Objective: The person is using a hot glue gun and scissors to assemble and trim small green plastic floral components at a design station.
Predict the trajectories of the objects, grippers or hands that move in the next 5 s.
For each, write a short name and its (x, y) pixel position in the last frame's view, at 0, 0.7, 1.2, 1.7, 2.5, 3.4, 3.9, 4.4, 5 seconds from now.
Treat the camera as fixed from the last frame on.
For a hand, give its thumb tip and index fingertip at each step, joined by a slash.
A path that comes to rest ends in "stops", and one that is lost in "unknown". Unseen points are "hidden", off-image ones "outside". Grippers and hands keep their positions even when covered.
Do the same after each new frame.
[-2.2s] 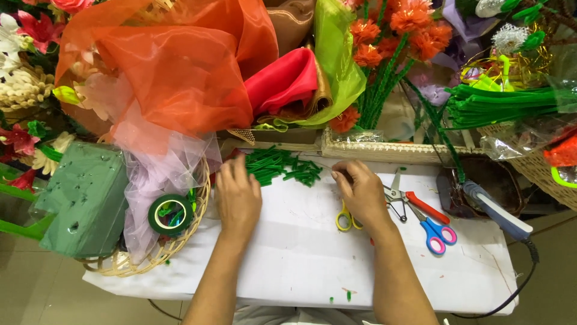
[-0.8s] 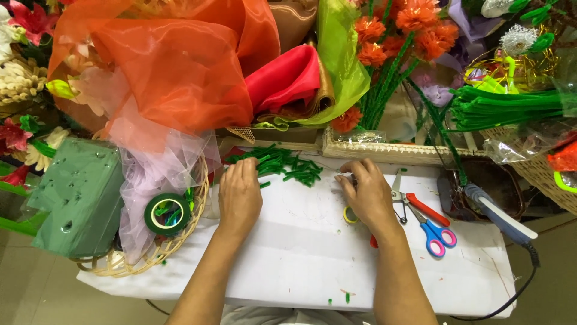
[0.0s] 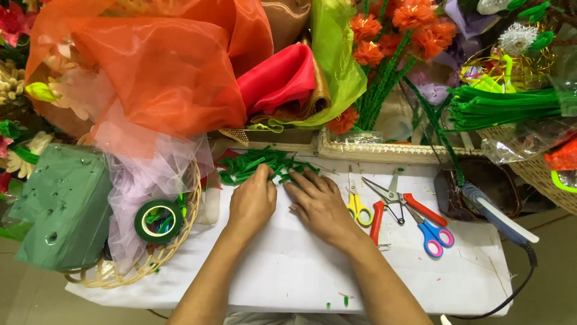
short green pipe cleaner piece: hidden (295, 178) (303, 174) (297, 175) (305, 185) (310, 188) (310, 185) hidden hidden
left hand: (270, 184)/(272, 176) (301, 180)/(297, 181) (302, 180)/(305, 179) (297, 184)/(301, 176) (301, 181)/(304, 180) (305, 183)/(306, 184) (270, 162)/(273, 161) (275, 168)/(277, 168) (297, 179)/(300, 176)
right hand: (292, 206)/(284, 186) (313, 191)/(300, 180) (300, 190)/(298, 188) (297, 192)/(295, 189) (309, 181)/(310, 181) (313, 181)/(314, 185) (309, 189)/(310, 189) (306, 187)/(302, 183) (307, 185)/(304, 169)

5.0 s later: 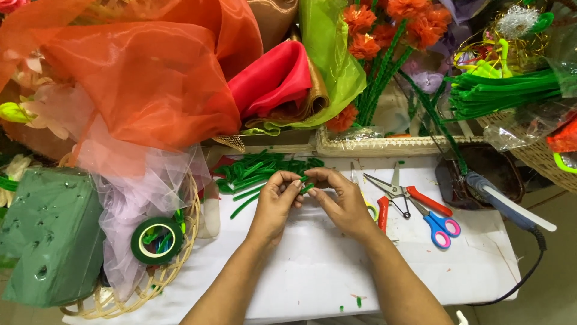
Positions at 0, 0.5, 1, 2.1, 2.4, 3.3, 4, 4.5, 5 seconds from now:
blue-grey hot glue gun: (493, 198) (493, 198) (493, 198) (493, 198) (493, 198) (493, 198) (490, 193) (492, 184) (455, 224)
short green pipe cleaner piece: (305, 188) (310, 189) (316, 191) (310, 196) (310, 191) (316, 205) (318, 206) stops
left hand: (299, 182)/(302, 179) (307, 189)/(309, 185) (310, 188)/(313, 188) (305, 194)/(310, 190) (302, 192)/(305, 189) (311, 204)/(312, 200) (312, 215)/(310, 206) (312, 216)/(311, 202) (313, 213)/(308, 210)
right hand: (310, 188)/(306, 173) (311, 185)/(311, 182) (314, 183)/(315, 188) (310, 186)/(314, 184) (312, 186)/(314, 184) (376, 215)/(373, 212) (474, 203)/(499, 188) (478, 196)/(494, 190) (435, 251)/(438, 243)

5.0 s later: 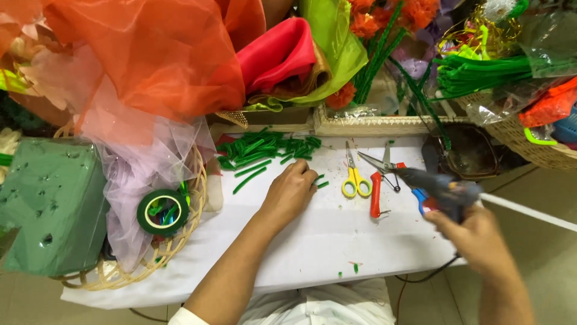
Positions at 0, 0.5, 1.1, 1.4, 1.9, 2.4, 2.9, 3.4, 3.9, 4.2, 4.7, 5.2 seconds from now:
blue-grey hot glue gun: (444, 191) (374, 193) (363, 193) (361, 193) (359, 192) (358, 191) (360, 192) (359, 193) (367, 192) (405, 189) (492, 166) (471, 166)
left hand: (315, 187)/(310, 184) (309, 186)/(311, 188) (313, 189)/(311, 186) (313, 190)/(312, 186) (313, 189)/(312, 187) (313, 189)/(313, 187) (313, 189)/(312, 187) (313, 188)/(312, 188) (312, 188)/(312, 188) (310, 188)/(313, 189) (298, 188)/(309, 188) (298, 189)/(308, 190)
right hand: (427, 216)/(429, 210) (361, 213)/(368, 214) (356, 207)/(362, 211) (354, 205)/(363, 211) (352, 201)/(365, 211) (353, 201)/(364, 203) (354, 204)/(366, 198) (351, 205)/(364, 200) (357, 204)/(369, 198) (387, 206)/(399, 197) (479, 178)/(495, 170) (468, 171)/(478, 157)

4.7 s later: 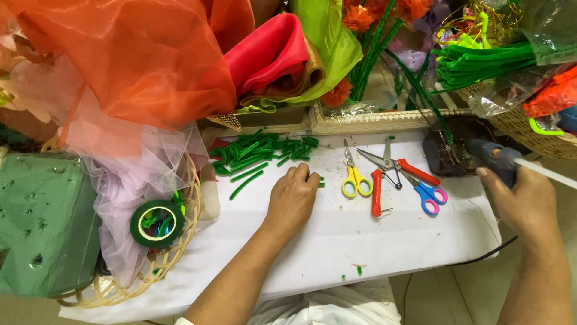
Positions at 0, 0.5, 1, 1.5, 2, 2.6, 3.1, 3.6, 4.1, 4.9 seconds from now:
blue-grey hot glue gun: (496, 158) (474, 159) stops
yellow-handled scissors: (353, 176) (353, 176) (353, 176) (353, 176) (354, 168) (351, 173) (335, 157) (332, 163) (329, 160) (332, 158)
left hand: (296, 189)/(307, 189) (297, 191)/(307, 191) (295, 193)/(308, 187) (304, 183)/(309, 182) (305, 182)/(309, 178) (306, 181)/(308, 177) stops
right hand: (483, 171)/(500, 162) (471, 164)/(481, 149) (380, 205)/(381, 194) (342, 189)/(344, 181) (349, 183)/(354, 174) (345, 190)/(355, 164) (323, 163)/(331, 163) (324, 168)/(329, 169) stops

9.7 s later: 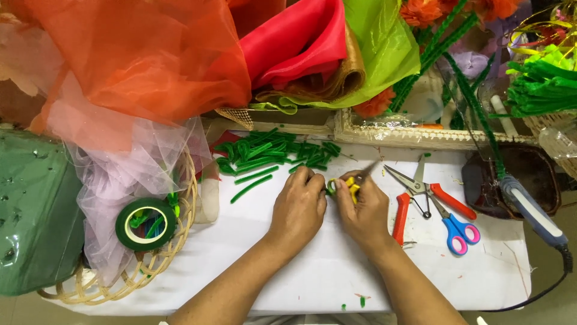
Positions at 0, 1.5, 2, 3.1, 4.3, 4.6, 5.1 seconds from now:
yellow-handled scissors: (352, 184) (357, 183) (348, 177) (341, 185) (365, 178) stops
right hand: (339, 180)/(341, 181) (344, 181)/(345, 181) (339, 181)/(343, 183) (331, 185)/(337, 189) (361, 174)/(354, 176) (364, 174)/(356, 175) (354, 180)/(355, 176)

